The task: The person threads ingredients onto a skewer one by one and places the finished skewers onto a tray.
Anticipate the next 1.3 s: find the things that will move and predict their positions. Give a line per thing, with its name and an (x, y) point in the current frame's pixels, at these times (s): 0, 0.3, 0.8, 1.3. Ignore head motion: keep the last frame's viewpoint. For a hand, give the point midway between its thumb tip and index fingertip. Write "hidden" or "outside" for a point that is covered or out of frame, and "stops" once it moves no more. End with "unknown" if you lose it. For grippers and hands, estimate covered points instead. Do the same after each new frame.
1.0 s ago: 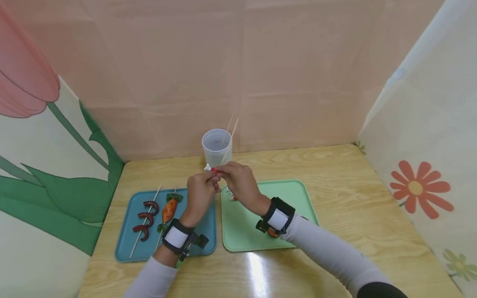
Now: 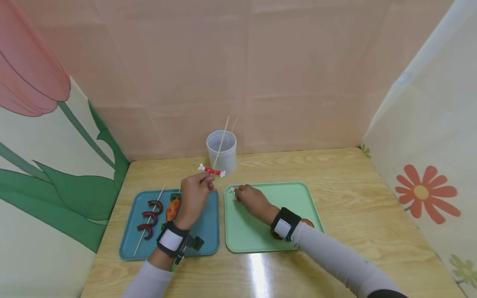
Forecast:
wooden skewer: (220, 147) (220, 147) (221, 147) (228, 157)
red and white crab stick: (238, 196) (238, 196) (236, 189) (245, 154)
right hand: (251, 199) (250, 199) (249, 189) (254, 155)

